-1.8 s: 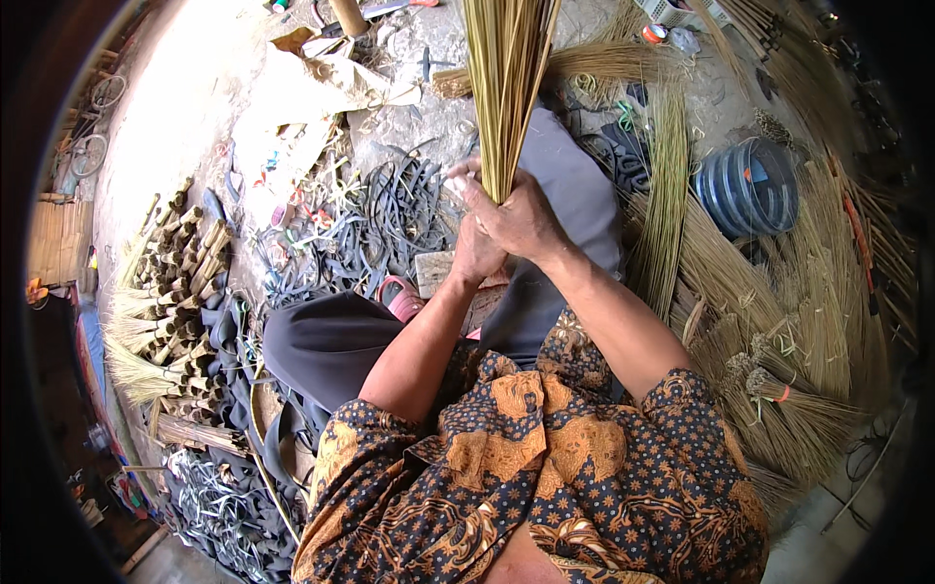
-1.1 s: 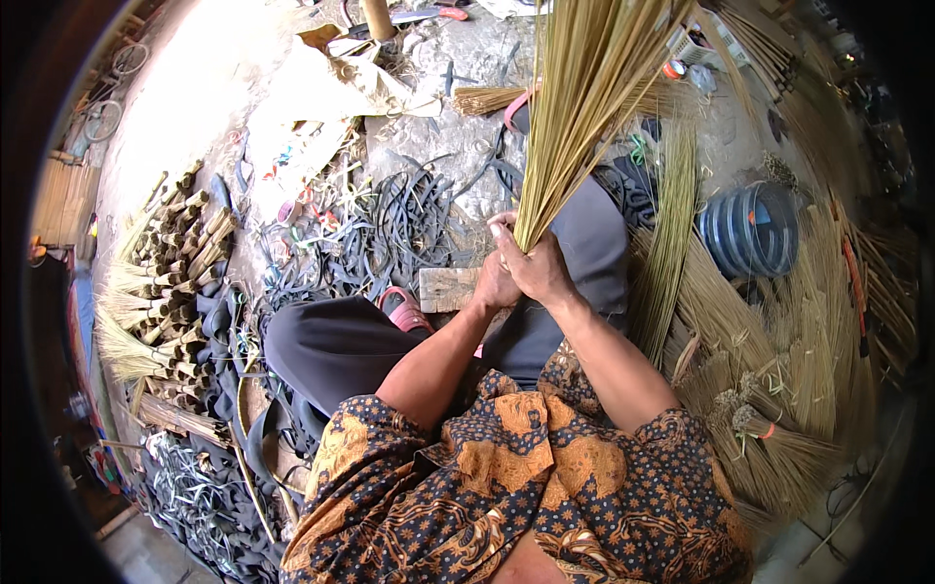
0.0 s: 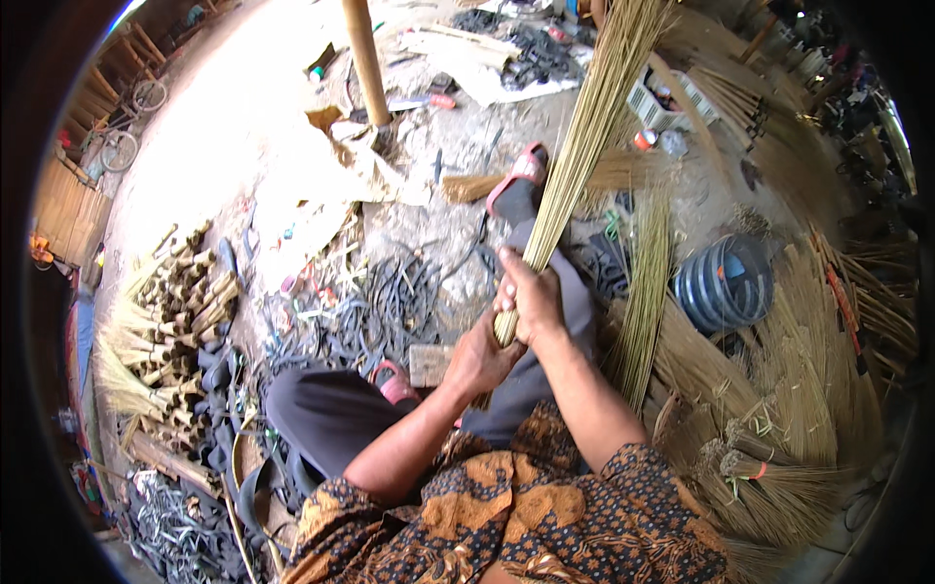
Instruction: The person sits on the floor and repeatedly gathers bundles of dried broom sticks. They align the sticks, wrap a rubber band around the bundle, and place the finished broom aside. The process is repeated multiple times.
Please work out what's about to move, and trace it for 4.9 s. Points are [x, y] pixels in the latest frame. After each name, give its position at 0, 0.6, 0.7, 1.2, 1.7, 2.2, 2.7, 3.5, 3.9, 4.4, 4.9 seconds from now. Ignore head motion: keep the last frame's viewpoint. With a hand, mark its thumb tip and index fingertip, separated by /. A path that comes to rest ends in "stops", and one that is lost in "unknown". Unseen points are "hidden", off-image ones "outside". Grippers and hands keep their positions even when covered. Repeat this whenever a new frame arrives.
green-yellow broom stick bundle: [570, 175] [496, 178] [445, 175] [320, 199] [324, 204] [407, 166] [446, 175] [520, 252] [495, 218] [472, 216] [439, 171]
black rubber strip: hidden hidden hidden hidden [425, 302] [418, 264] [385, 267] [467, 332] [433, 290] [438, 271] [417, 297]
left hand: [518, 334]/[505, 319] [460, 308]/[450, 293] [423, 278]/[412, 269] [335, 258]/[324, 254] [328, 259]/[315, 257] [367, 263]/[348, 266] [384, 270]/[351, 234] [451, 370]/[448, 368] [447, 307]/[427, 308] [430, 278]/[422, 272] [418, 275]/[400, 278]
right hand: [502, 254]/[497, 254] [482, 227]/[451, 222] [467, 225]/[446, 229] [423, 315]/[431, 316] [421, 299]/[425, 300] [437, 278]/[422, 284] [415, 283]/[406, 298] [460, 306]/[452, 294] [446, 279]/[452, 265] [444, 281]/[439, 280] [441, 346]/[453, 354]

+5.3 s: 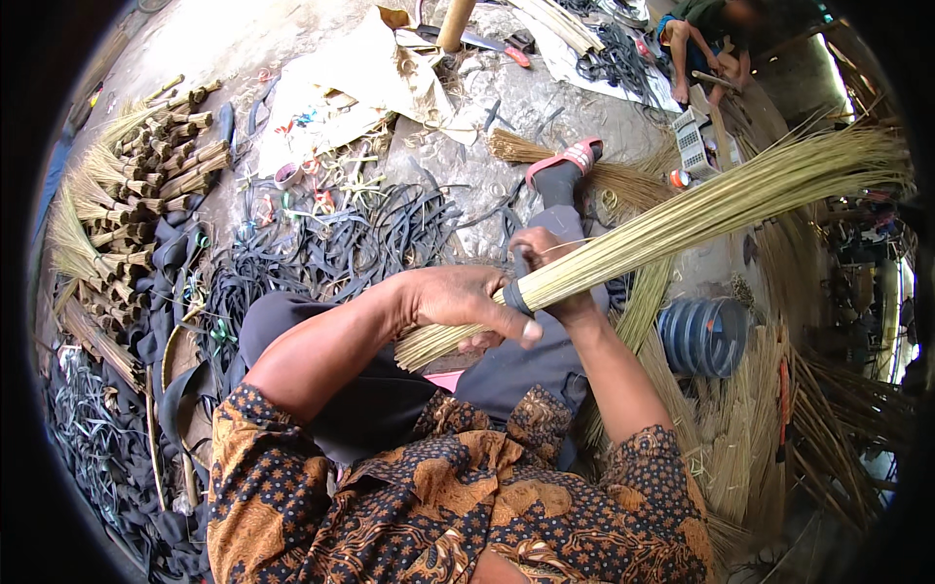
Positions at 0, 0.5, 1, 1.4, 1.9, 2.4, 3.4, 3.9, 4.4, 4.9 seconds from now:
green-yellow broom stick bundle: [636, 244] [580, 203] [550, 193] [584, 188] [597, 192] [571, 159] [570, 217] [564, 117] [558, 118] [466, 96]
black rubber strip: [516, 293] [465, 208] [468, 234] [498, 238] [503, 233] [495, 235] [493, 239] [495, 189] [491, 196] [479, 236]
left hand: [536, 344]/[510, 343] [472, 252]/[465, 240] [452, 232]/[449, 211] [504, 273]/[499, 261] [497, 268]/[472, 238] [495, 216]/[460, 225] [493, 263]/[475, 244] [508, 198]/[497, 205] [500, 206]/[491, 215] [514, 152]/[506, 158]
right hand: [515, 254]/[515, 243] [474, 195]/[469, 228] [482, 258]/[476, 271] [509, 249]/[500, 233] [511, 238]/[495, 235] [543, 305]/[540, 326] [507, 246]/[519, 241] [510, 222]/[524, 222] [523, 206]/[533, 193] [447, 281]/[470, 273]

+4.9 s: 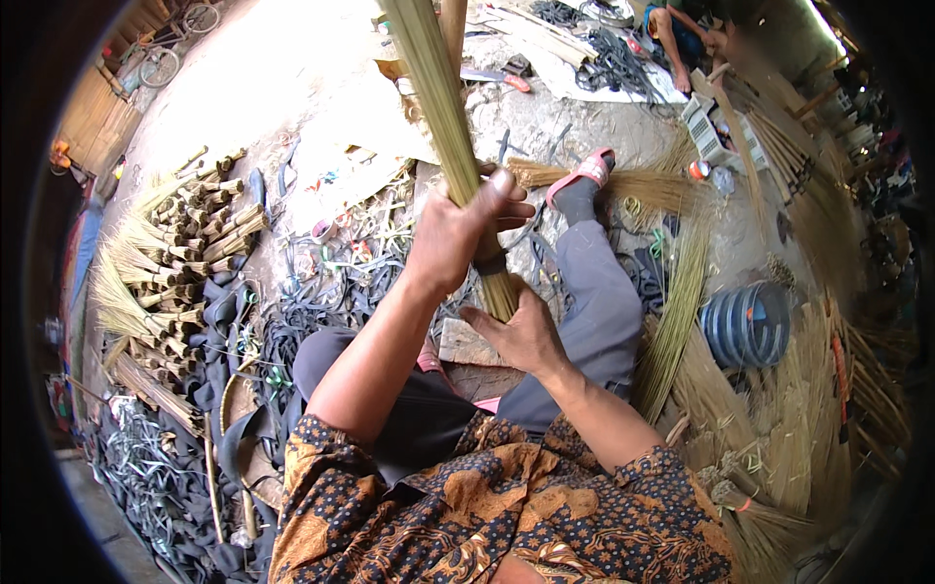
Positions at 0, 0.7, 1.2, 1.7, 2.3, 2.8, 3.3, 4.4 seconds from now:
green-yellow broom stick bundle: [453, 139] [438, 168] [429, 199] [133, 186] hidden hidden hidden hidden
black rubber strip: [489, 263] [486, 290] [273, 231] [165, 202] hidden hidden hidden hidden
left hand: [500, 182]/[499, 188] [497, 214]/[481, 231] [488, 314]/[477, 313] [129, 217]/[139, 229] [301, 187]/[311, 185] [318, 207]/[318, 208] [329, 210]/[331, 210] [351, 205]/[350, 208]
right hand: [469, 308]/[491, 298] [609, 291]/[599, 278] [604, 314]/[598, 312] [612, 310]/[604, 310] [644, 329]/[650, 323] [631, 369]/[666, 384] [641, 375]/[656, 380] [654, 369]/[683, 367]

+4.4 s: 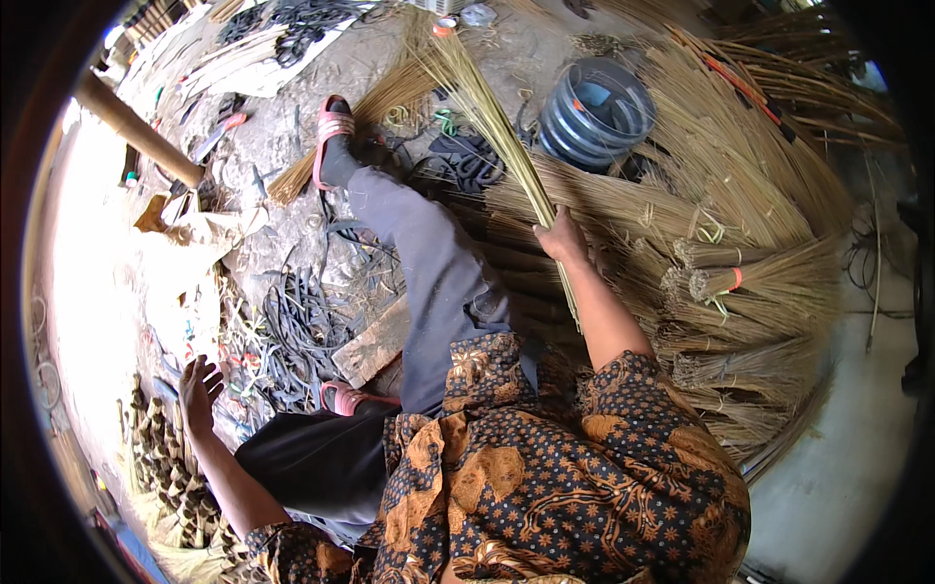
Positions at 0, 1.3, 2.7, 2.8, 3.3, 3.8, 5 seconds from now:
loose bunch of green sticks: [511, 153] [514, 179] stops
tan broom stick bundle: hidden [743, 471] [730, 241] [658, 170] [307, 131] [464, 90] [318, 256]
green plastic tie: hidden [692, 513] [687, 311] [628, 291] [448, 307] [441, 134] [234, 225]
left hand: [197, 358]/[203, 356] [246, 264]/[246, 269] [345, 223]/[352, 216] [425, 214]/[432, 199] [384, 147]/[397, 154] [450, 256]/[431, 210] [381, 310]/[386, 315]
right hand: [535, 230]/[562, 204] [687, 492]/[678, 510] [659, 312]/[665, 295] [610, 309]/[612, 275] [437, 320]/[446, 271] [401, 143]/[408, 136] [352, 301]/[371, 315]

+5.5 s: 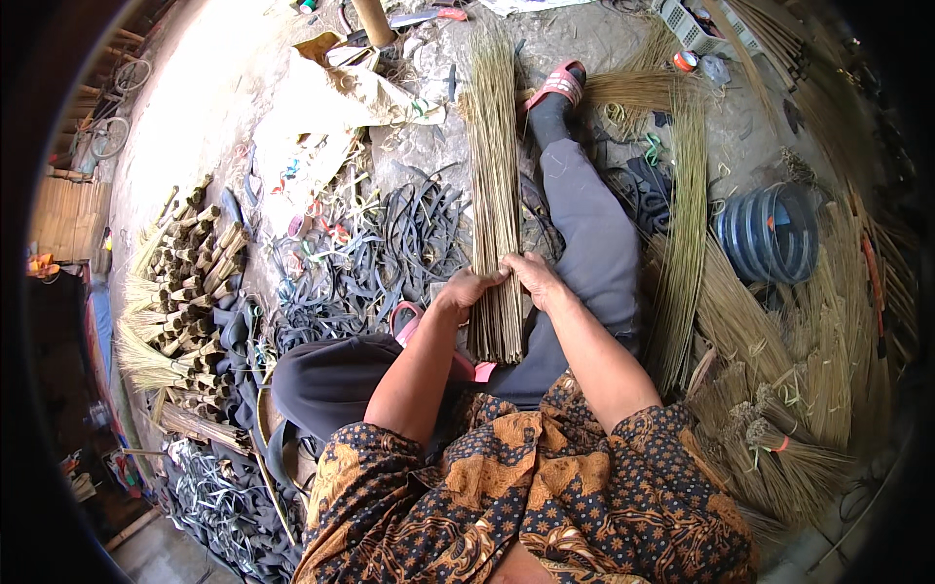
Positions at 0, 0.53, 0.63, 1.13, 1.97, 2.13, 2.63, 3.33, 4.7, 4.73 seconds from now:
tan broom stick bundle: [495, 204] [494, 207] [493, 207] [482, 208] [472, 194] [460, 185] [457, 146] [535, 126] [584, 85] [586, 83]
loose bunch of tan sticks: hidden hidden hidden [507, 209] [535, 158] [628, 145] [646, 189] [642, 162] stops
left hand: [507, 274]/[507, 273] [501, 272]/[503, 274] [500, 273]/[503, 274] [498, 276]/[500, 278] [491, 263]/[480, 276] [484, 250]/[476, 261] [487, 246]/[477, 250] [529, 249]/[524, 226] [526, 281]/[510, 270] [518, 271]/[500, 259]
right hand: [499, 258]/[502, 270] [498, 255]/[497, 262] [498, 259]/[496, 263] [497, 261]/[503, 265] [527, 220]/[531, 227] [614, 195]/[614, 200] [638, 295]/[652, 291] [466, 200]/[467, 198] [506, 185]/[493, 185] [504, 181]/[493, 184]

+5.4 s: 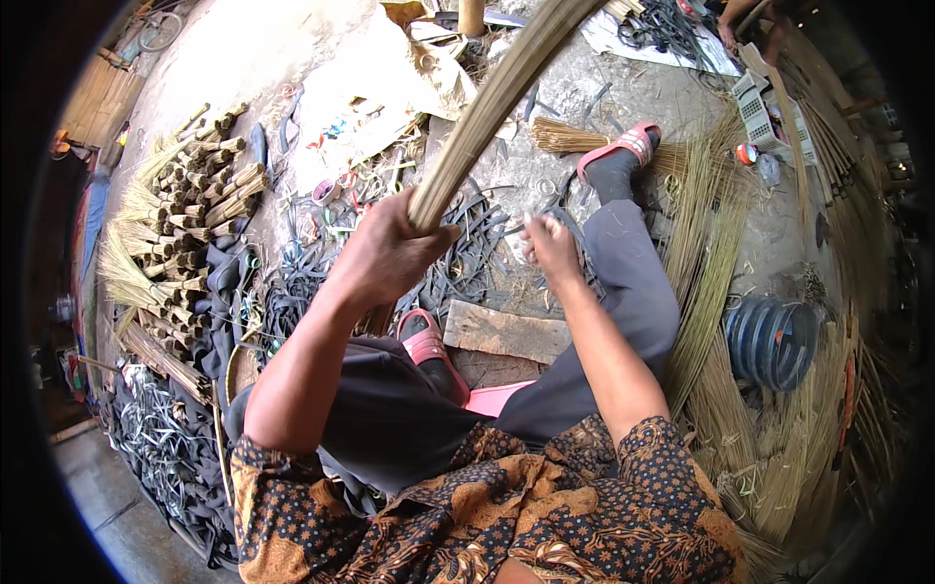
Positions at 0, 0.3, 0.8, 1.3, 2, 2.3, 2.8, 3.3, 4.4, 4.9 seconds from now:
tan broom stick bundle: [475, 124] [397, 119] [423, 122] [541, 108] [627, 171] [601, 165] [675, 273] [656, 203] [651, 178] [625, 163]
black rubber strip: hidden hidden [486, 253] [538, 228] [509, 219] [512, 246] [558, 305] [526, 274] [527, 264] [521, 270]
left hand: [454, 236]/[433, 232] [409, 217]/[388, 214] [405, 213]/[391, 205] [453, 226]/[429, 214] [492, 236]/[485, 199] [493, 236]/[477, 223] [549, 380]/[552, 347] [526, 303]/[511, 277] [521, 305]/[509, 277] [534, 312]/[535, 297]
right hand: [526, 220]/[521, 227] [494, 255]/[501, 256] [481, 256]/[488, 257] [540, 243]/[524, 237] [516, 235]/[531, 210] [526, 270]/[520, 254] [581, 301]/[582, 298] [551, 288]/[556, 280] [553, 294]/[543, 286] [532, 292]/[517, 266]

